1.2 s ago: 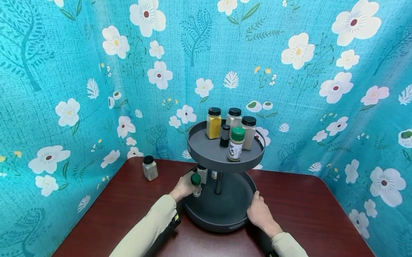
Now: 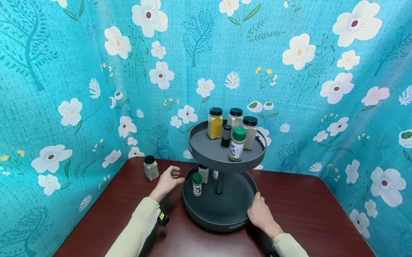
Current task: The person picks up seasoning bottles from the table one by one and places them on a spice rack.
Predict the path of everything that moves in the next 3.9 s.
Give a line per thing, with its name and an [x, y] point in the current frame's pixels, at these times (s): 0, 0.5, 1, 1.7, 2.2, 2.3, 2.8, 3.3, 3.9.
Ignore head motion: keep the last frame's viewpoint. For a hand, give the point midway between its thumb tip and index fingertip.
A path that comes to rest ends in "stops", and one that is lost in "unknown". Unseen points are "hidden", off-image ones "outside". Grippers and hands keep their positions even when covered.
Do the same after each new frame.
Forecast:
left hand: [185, 175] [172, 175] [165, 178] [155, 176] [153, 171] [153, 169] stops
right hand: [260, 200] [258, 201] [259, 199] [260, 195] [260, 192] [261, 191] [260, 187] stops

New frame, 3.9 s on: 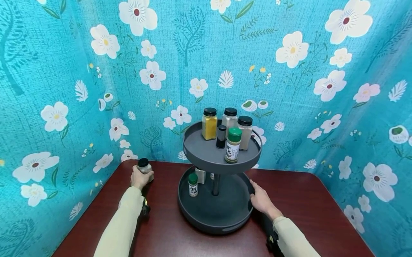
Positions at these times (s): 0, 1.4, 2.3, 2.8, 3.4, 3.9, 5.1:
black-capped jar of pale seasoning: [145, 169] [145, 169] [145, 171] [147, 172] [148, 173] [153, 174] [161, 174]
left hand: [147, 170] [148, 171] [148, 173] [152, 175] [152, 175] [157, 174] [166, 174]

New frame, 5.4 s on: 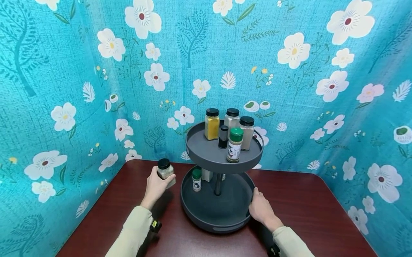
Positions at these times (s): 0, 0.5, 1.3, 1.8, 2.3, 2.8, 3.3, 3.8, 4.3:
black-capped jar of pale seasoning: [166, 173] [170, 172] [177, 172] [184, 175] [190, 178] [193, 182] [196, 185] [196, 188] [198, 190]
left hand: [172, 172] [175, 171] [183, 171] [190, 175] [197, 178] [199, 181] [202, 184] [202, 186] [203, 189]

